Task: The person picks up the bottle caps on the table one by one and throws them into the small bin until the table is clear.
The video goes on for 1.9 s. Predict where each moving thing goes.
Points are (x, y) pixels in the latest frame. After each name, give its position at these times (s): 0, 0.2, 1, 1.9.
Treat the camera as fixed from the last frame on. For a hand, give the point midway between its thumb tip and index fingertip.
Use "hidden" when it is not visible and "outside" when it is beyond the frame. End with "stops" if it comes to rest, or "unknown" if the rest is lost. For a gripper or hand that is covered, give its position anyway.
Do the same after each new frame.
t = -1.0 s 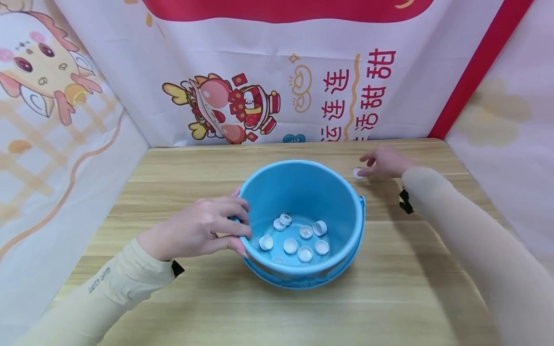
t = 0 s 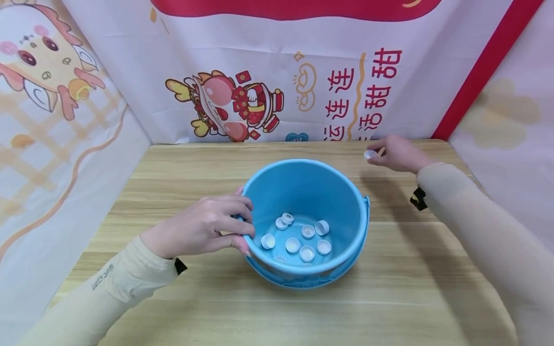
white bottle cap: (370, 155) (374, 143) (339, 153) hidden
right hand: (362, 157) (363, 145) (331, 159) unknown

